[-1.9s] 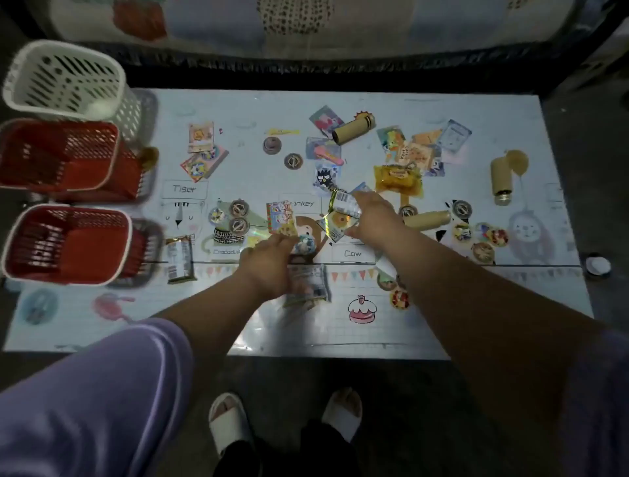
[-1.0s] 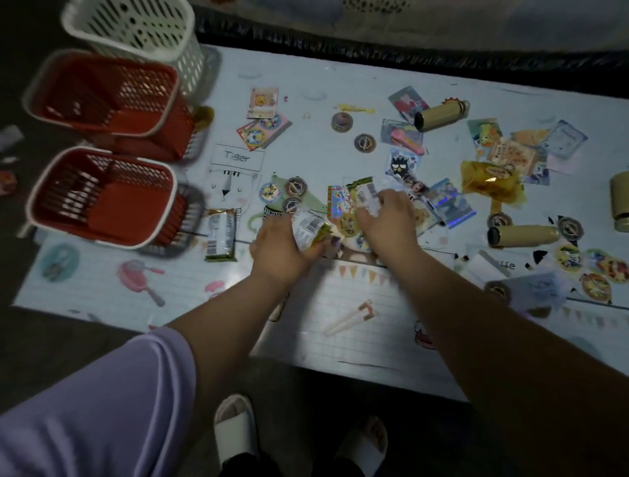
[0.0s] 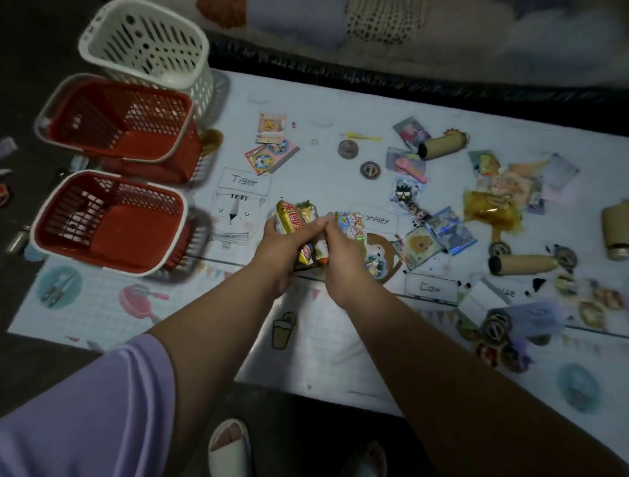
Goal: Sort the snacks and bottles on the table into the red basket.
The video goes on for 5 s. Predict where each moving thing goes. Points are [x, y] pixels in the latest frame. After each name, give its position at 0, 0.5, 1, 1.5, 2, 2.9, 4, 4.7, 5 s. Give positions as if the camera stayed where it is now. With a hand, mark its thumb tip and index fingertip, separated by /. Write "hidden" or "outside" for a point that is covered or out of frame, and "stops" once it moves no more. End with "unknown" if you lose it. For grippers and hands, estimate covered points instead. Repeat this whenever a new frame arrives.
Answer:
silver and gold snack packet: [293, 224] [398, 215] [414, 207] [404, 206] [297, 196] [29, 102] [158, 141] [156, 124] [155, 134]
silver and gold snack packet: [314, 231] [424, 230] [439, 221] [432, 219] [320, 190] [21, 91] [155, 135] hidden hidden
orange snack pouch: [492, 209] [492, 209] [479, 204] [464, 193] [348, 194] [69, 77] [167, 139] [172, 140] [172, 140]
left hand: [326, 223]/[303, 219] [435, 214]/[413, 210] [450, 212]/[435, 204] [445, 208]/[425, 200] [322, 171]/[306, 181] outside [138, 123]/[148, 122] [140, 115]/[136, 98] [139, 113]/[148, 105]
right hand: [322, 215]/[302, 227] [461, 200]/[435, 206] [464, 217]/[494, 178] [468, 191]/[468, 187] [307, 204]/[313, 190] outside/[49, 74] [165, 108]/[169, 101] [182, 126]/[177, 111] [226, 131]/[211, 113]

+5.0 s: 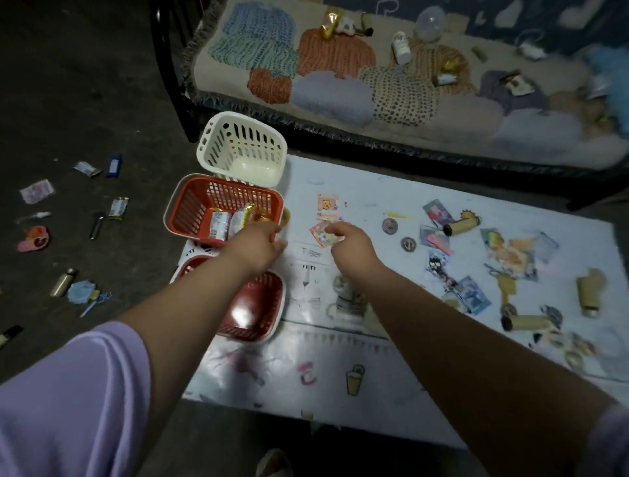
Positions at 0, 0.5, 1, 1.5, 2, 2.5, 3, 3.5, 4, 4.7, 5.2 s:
small gold bottle: [526, 323] [526, 323] [526, 323] [516, 325] [516, 316] [504, 255] [481, 237] [485, 249] [527, 226] [496, 226] [365, 256]
small gold bottle: [461, 225] [461, 225] [461, 225] [461, 225] [461, 225] [461, 225] [471, 224] [483, 233] [539, 247] [520, 248] [383, 270]
small gold bottle: [589, 295] [589, 295] [589, 295] [589, 295] [589, 295] [592, 285] [574, 288] [549, 283] [557, 254] [522, 244] [397, 269]
left hand: [286, 238]/[279, 224] [362, 305]/[353, 284] [431, 338]/[420, 320] [499, 319]/[488, 309] [538, 326]/[528, 300] [516, 267]/[502, 256] [486, 249]/[473, 230] [488, 250]/[490, 241] [555, 259]/[541, 233] [547, 259]/[518, 233] [378, 268]/[366, 257]
right hand: [343, 250]/[326, 231] [453, 331]/[438, 313] [503, 362]/[492, 343] [551, 333]/[534, 312] [540, 324]/[530, 304] [590, 300]/[585, 281] [585, 298]/[577, 289] [552, 283]/[552, 277] [573, 258]/[574, 248] [522, 249]/[502, 239] [394, 250]/[379, 257]

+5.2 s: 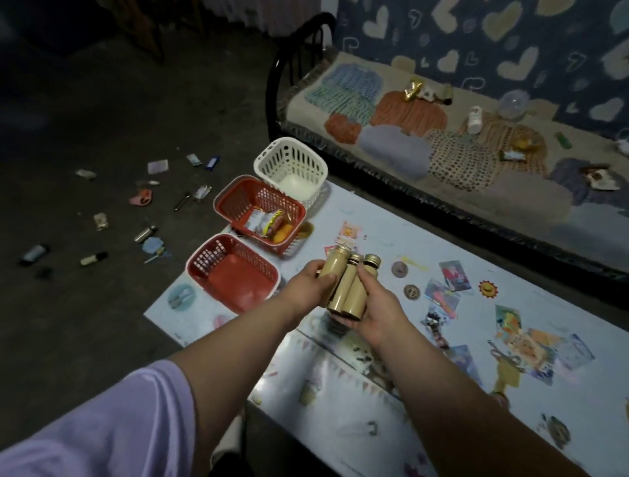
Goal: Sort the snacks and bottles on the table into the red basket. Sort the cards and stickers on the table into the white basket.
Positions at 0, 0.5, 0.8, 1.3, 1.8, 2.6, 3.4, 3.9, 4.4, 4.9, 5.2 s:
small gold bottle: [334, 267] [236, 258] [237, 261] [230, 260] [223, 268] [223, 268] [223, 268] [223, 268] hidden hidden hidden
small gold bottle: [345, 283] [242, 269] [242, 274] [234, 275] [233, 275] [233, 275] [233, 275] [233, 275] hidden hidden hidden
small gold bottle: [360, 288] [249, 274] [249, 274] [242, 282] stops
pale yellow cartoon card: [355, 349] [355, 349] [355, 349] [355, 349] [355, 349] [355, 349] [358, 357] [369, 333] hidden hidden hidden
colorful orange-edged cartoon card: [380, 332] [380, 332] [380, 332] [380, 332] [380, 332] [380, 332] [373, 336] [404, 355] [425, 397] [452, 421] [451, 417]
long silver-white card: [512, 472] [512, 472] [512, 472] [512, 472] [512, 472] [512, 472] [512, 472] [512, 472] [512, 472] [497, 469] [489, 463]
left hand: [333, 273]/[332, 265] [231, 265]/[230, 253] [226, 270]/[229, 257] [231, 271]/[233, 257] [267, 269]/[273, 266] [342, 351]/[352, 334] [351, 353]/[361, 338] [363, 332]/[354, 341] [428, 406]/[423, 395] [454, 431]/[439, 418] [452, 423]/[437, 414]
right hand: [354, 266]/[346, 271] [233, 272]/[240, 264] [222, 269]/[237, 271] [227, 285]/[241, 272] [280, 289]/[284, 278] [385, 363]/[388, 347] [372, 344]/[394, 327] [415, 354]/[414, 354] [450, 433]/[451, 410] [521, 469]/[514, 425] [507, 473]/[509, 450]

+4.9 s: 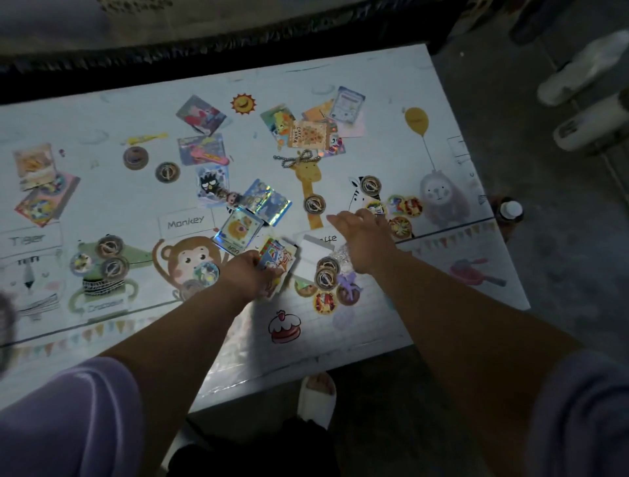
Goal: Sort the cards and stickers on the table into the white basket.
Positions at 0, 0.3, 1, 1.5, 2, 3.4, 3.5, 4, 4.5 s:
colorful orange-edged cartoon card: [278, 261] [277, 258] [315, 251] [298, 236] [296, 239] hidden hidden hidden hidden
long silver-white card: [346, 259] [342, 259] [353, 230] [377, 243] [328, 250] [215, 247] [224, 235] [246, 233] [230, 242]
white and grey card: [312, 256] [312, 256] [333, 239] hidden hidden hidden hidden hidden hidden
blue holographic card: [265, 202] [265, 202] [265, 202] [265, 202] [265, 202] [259, 200] [259, 199] [268, 206] [267, 221]
holographic card with yellow figure: [239, 230] [239, 230] [239, 230] [239, 230] [239, 230] [239, 230] [239, 230] [247, 242] [256, 255]
left hand: [283, 268]/[270, 268] [279, 262]/[268, 266] [309, 261]/[295, 247] [302, 244]/[285, 244] [307, 246]/[305, 238] [214, 241]/[213, 246] [221, 224]/[219, 238] [229, 217]/[233, 238] [237, 235]/[234, 239]
right hand: [355, 243]/[332, 212] [352, 255]/[345, 235] [363, 245]/[365, 250] [378, 255]/[374, 255] [334, 255]/[328, 241] [274, 208]/[274, 192] [272, 206]/[273, 190] [266, 213]/[281, 212] [261, 223]/[257, 222]

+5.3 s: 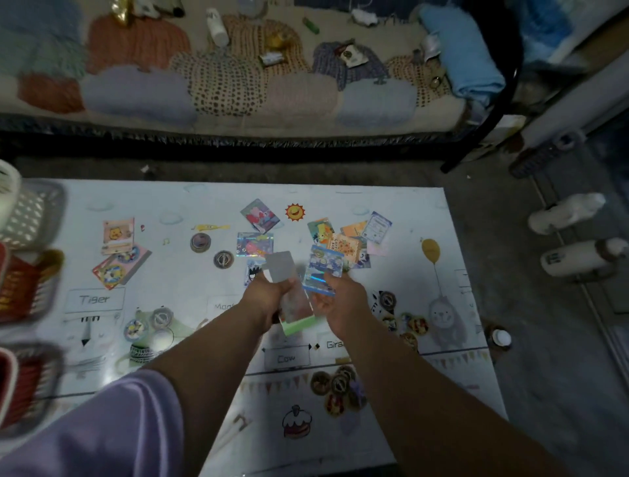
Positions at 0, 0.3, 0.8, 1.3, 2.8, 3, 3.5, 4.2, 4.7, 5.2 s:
long silver-white card: [285, 278] [293, 243] [306, 240] [309, 241] [290, 248] [290, 247] [304, 235] [226, 253] [182, 266] [183, 271]
blue holographic card: [323, 270] [314, 273] [324, 269] [330, 267] [330, 287] [330, 284] hidden hidden hidden hidden
white card with blue border: [376, 228] [376, 228] [376, 227] [368, 236] [306, 284] [306, 281] hidden hidden hidden hidden
pink card: [375, 248] [375, 248] [375, 248] [376, 245] [301, 257] [299, 255] [301, 245] hidden hidden hidden
orange capybara card: [345, 248] [345, 248] [345, 248] [345, 248] [345, 247] [356, 231] [316, 260] [242, 282] [205, 294] [203, 298]
plain orange card: [354, 229] [354, 229] [354, 229] [354, 229] hidden [344, 223] [307, 238] [245, 263] [208, 274] [206, 280]
purple cartoon card: [362, 259] [362, 259] [362, 259] [362, 259] [360, 265] [363, 255] [324, 287] [268, 298] [229, 307] [227, 311]
green and yellow cartoon card: [321, 232] [321, 232] [321, 232] [321, 232] [321, 232] [321, 232] [321, 232] [317, 231] [254, 220] [250, 241]
dark card with pink figure: [260, 215] [260, 215] [260, 215] [260, 215] [260, 215] [260, 215] [260, 215] [260, 215] [253, 209] [246, 250]
left hand: [295, 280]/[286, 270] [312, 247]/[304, 252] [324, 256]/[315, 255] [328, 257]/[320, 252] [309, 272]/[304, 268] [308, 271]/[306, 266] [315, 257]/[314, 261] [252, 278]/[245, 277] [213, 288]/[207, 285] [212, 294]/[208, 288]
right hand: [320, 278]/[316, 275] [315, 278]/[307, 267] [396, 245]/[383, 228] [382, 244]/[363, 223] [350, 255]/[368, 248] [362, 240]/[364, 242] [320, 269]/[309, 251] [310, 242]/[333, 231] [253, 231]/[256, 216] [256, 246]/[257, 220]

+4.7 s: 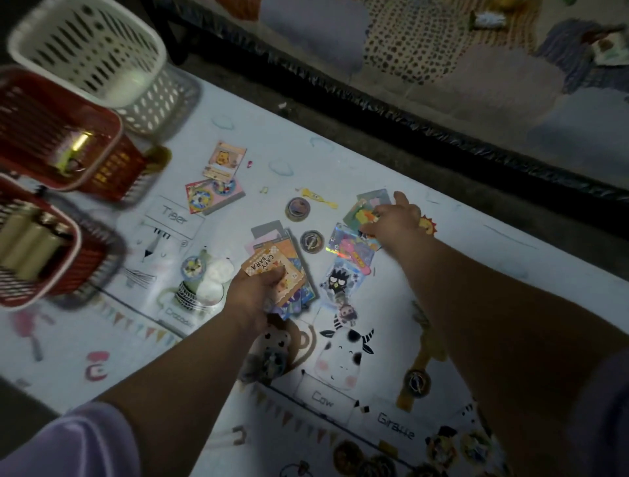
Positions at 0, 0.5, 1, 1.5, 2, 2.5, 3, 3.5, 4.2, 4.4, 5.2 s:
long silver-white card: [266, 229] [265, 236] [269, 246] [269, 259] [264, 266] [260, 272] [242, 276] [236, 251] hidden hidden hidden
orange capybara card: [274, 272] [270, 278] [274, 287] [274, 300] [239, 301] [233, 304] [218, 310] [198, 293] hidden hidden hidden
plain orange card: [288, 251] [279, 257] [284, 268] [284, 285] hidden hidden hidden hidden hidden hidden hidden
purple cartoon card: [292, 305] [286, 309] [290, 320] [288, 337] hidden hidden hidden hidden hidden hidden hidden
green and yellow cartoon card: [369, 213] [351, 236] [344, 249] [348, 257] [270, 311] [266, 321] [249, 327] [220, 298] hidden hidden hidden
dark card with pink figure: [374, 200] [340, 243] hidden hidden hidden hidden hidden hidden hidden hidden hidden
purple holographic card: [352, 245] [352, 245] [338, 264] [337, 264] hidden hidden hidden hidden hidden hidden hidden
blue card with black penguin: [340, 283] [340, 283] [340, 283] [340, 283] [334, 301] [328, 319] [330, 308] [267, 292] [166, 329] [164, 328] [167, 261]
left hand: [285, 272]/[281, 263] [281, 279]/[281, 269] [286, 289]/[283, 278] [284, 305]/[282, 289] [275, 305]/[274, 303] [271, 313]/[267, 308] [253, 320]/[251, 314] [239, 300]/[239, 297] [175, 348]/[154, 316] [169, 344]/[137, 308] [152, 250]/[157, 247]
right hand: [361, 227]/[374, 209] [356, 246]/[373, 215] [354, 258]/[359, 235] [360, 261]/[369, 246] [314, 313]/[300, 295] [337, 328]/[319, 286] [329, 297]/[327, 292] [273, 276]/[280, 281] [179, 345]/[163, 321] [179, 339]/[166, 318] [164, 238]/[181, 227]

